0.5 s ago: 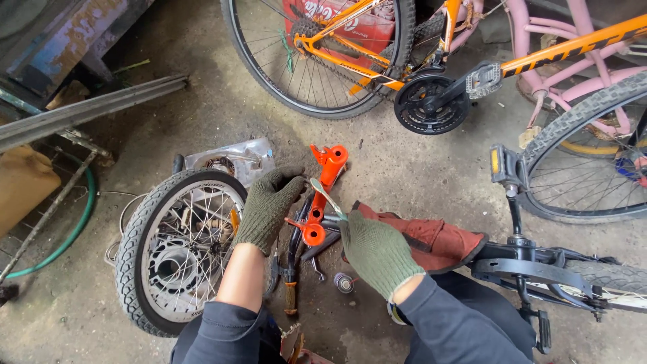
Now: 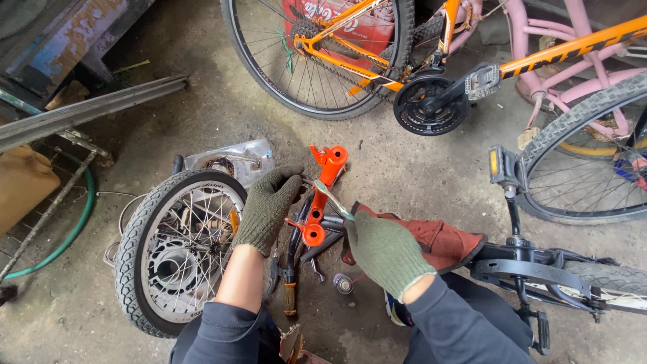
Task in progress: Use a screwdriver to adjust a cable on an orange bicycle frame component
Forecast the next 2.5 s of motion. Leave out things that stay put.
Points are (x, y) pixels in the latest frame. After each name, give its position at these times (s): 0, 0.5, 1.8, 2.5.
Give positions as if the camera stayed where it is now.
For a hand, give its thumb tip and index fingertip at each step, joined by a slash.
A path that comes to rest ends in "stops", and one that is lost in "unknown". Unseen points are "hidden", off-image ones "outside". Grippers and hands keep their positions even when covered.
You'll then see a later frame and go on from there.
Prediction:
right hand: (353, 222)/(363, 227) (334, 221)/(344, 219) (335, 236)/(339, 205) (335, 206)/(340, 209)

